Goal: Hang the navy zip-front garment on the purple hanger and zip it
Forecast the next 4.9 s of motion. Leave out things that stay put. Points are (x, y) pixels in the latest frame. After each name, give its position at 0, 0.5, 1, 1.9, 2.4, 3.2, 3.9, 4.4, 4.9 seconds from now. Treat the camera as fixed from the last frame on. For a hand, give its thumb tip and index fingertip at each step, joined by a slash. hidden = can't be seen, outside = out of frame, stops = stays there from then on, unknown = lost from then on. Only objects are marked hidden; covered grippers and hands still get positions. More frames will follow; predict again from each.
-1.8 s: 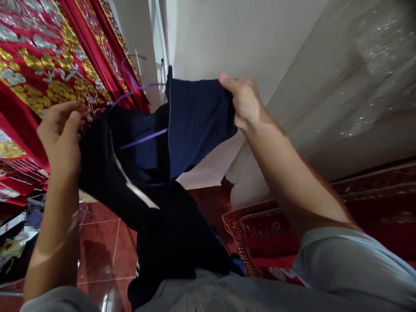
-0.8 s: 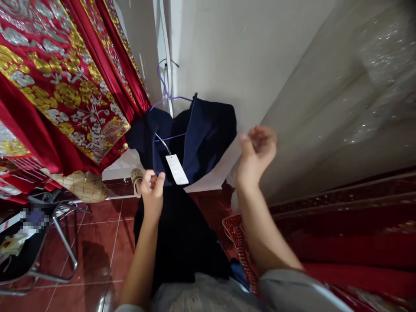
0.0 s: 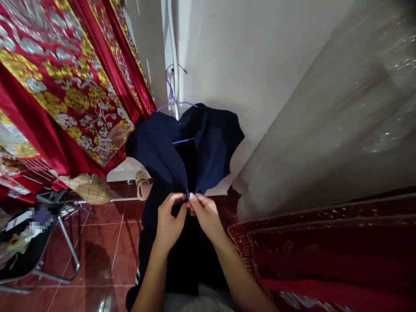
navy zip-front garment: (179, 182) (176, 178) (174, 184) (176, 207) (181, 213) (172, 189) (179, 173) (182, 168) (177, 168)
purple wire hanger: (176, 108) (176, 108) (176, 108) (176, 108) (176, 108) (176, 108) (177, 108) (175, 102) (166, 98)
left hand: (186, 201)/(187, 196) (179, 199)/(180, 200) (180, 126)/(178, 125) (160, 169)/(160, 171) (168, 199)/(165, 195) unknown
right hand: (188, 190)/(187, 205) (181, 145)/(185, 153) (181, 119)/(190, 130) (169, 183)/(170, 174) (187, 182)/(208, 180) (200, 133)/(214, 135) (234, 107)/(237, 104) unknown

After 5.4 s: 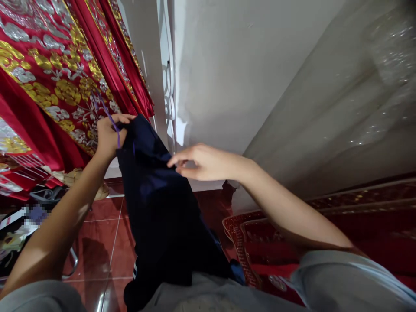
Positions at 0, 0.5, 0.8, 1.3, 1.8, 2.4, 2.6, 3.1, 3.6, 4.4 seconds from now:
navy zip-front garment: (159, 191) (157, 180) (166, 166) (170, 173) (173, 175) (176, 176) (172, 166) (175, 181) (176, 193) (171, 191)
purple wire hanger: (118, 139) (177, 108) (173, 83) (179, 98) stops
left hand: (130, 124)/(128, 126) (162, 137)/(160, 126) unknown
right hand: (180, 170)/(170, 167) (197, 142)/(207, 117) (204, 113)/(210, 102) (177, 186)/(181, 185) (183, 187)/(191, 202) (185, 121)/(187, 124) (183, 107)/(185, 118) (179, 143)/(181, 150) (175, 174)/(176, 168) (184, 131)/(181, 133)

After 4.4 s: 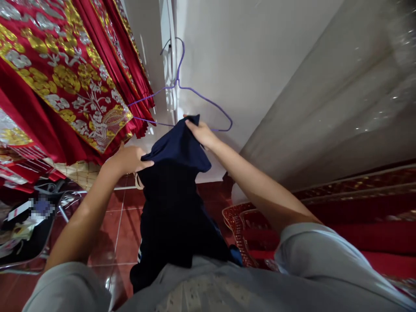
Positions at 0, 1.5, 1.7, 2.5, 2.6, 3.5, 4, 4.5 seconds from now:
navy zip-front garment: (172, 182) (185, 160) (181, 158) (153, 192) (159, 198) (172, 159) (184, 170) (183, 166)
purple wire hanger: (178, 97) (179, 84) (179, 82) (118, 135) (120, 148) (173, 72) (174, 93) (174, 93)
left hand: (150, 166)/(140, 166) (146, 98)/(139, 99) (147, 107)/(144, 106) (134, 138)/(137, 132) (134, 149)/(135, 151) (165, 157)/(172, 134) (180, 172)/(178, 174) (186, 190)/(172, 175)

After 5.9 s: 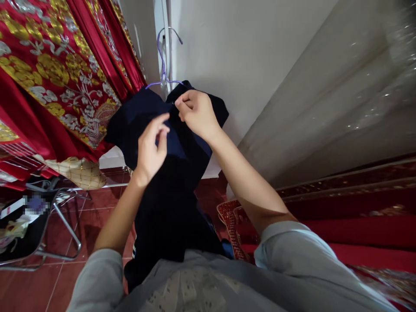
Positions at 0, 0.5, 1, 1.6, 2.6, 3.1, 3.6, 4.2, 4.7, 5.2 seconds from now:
navy zip-front garment: (172, 169) (169, 170) (163, 167) (171, 185) (169, 180) (171, 181) (167, 175) (178, 154) (177, 153) (175, 149)
purple wire hanger: (164, 84) (164, 84) (164, 84) (164, 84) (164, 84) (164, 84) (164, 84) (169, 80) (165, 75) (147, 72)
left hand: (169, 133)/(171, 119) (174, 109)/(172, 110) (128, 89)/(131, 102) (158, 142)/(155, 152) (181, 150)/(185, 151) (156, 165)/(154, 159) (143, 142)/(139, 148) (147, 92)/(142, 95) (145, 82)/(145, 83) (142, 85)/(133, 91)
right hand: (169, 98)/(176, 105) (175, 106)/(174, 118) (172, 138)/(172, 142) (166, 169)/(165, 151) (173, 106)/(170, 112) (194, 122)/(207, 128) (198, 120)/(211, 126) (242, 85)/(242, 77) unknown

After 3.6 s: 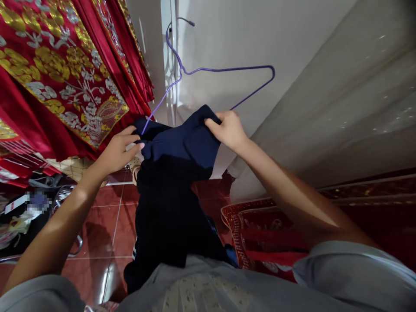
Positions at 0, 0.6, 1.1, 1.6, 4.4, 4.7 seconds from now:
navy zip-front garment: (170, 178) (182, 156) (182, 155) (179, 151) (173, 160) (174, 160)
purple wire hanger: (188, 87) (174, 78) (169, 74) (150, 69) (181, 73) (181, 73)
left hand: (146, 143)/(142, 149) (152, 90)/(146, 93) (149, 80)/(150, 81) (146, 82)/(137, 89) (155, 180)/(157, 177) unknown
right hand: (205, 120)/(218, 128) (254, 83)/(254, 75) unknown

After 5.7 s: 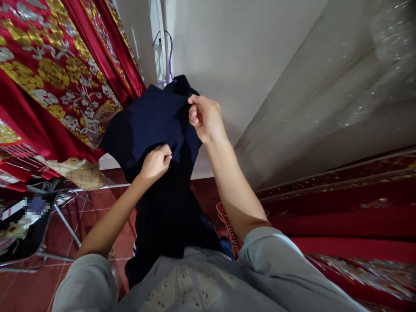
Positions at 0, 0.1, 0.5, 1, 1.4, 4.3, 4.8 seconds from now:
navy zip-front garment: (166, 169) (164, 169) (171, 172) (170, 175) (170, 175) (178, 158) (178, 156)
left hand: (171, 156)/(173, 156) (171, 146)/(173, 142) (166, 98)/(163, 102) (143, 147)/(145, 155) (175, 137)/(178, 139) (145, 102)/(141, 106) (141, 101)/(139, 92)
right hand: (186, 88)/(188, 105) (184, 94)/(186, 110) (174, 128)/(178, 133) (176, 166)/(179, 166) (170, 150)/(172, 146) unknown

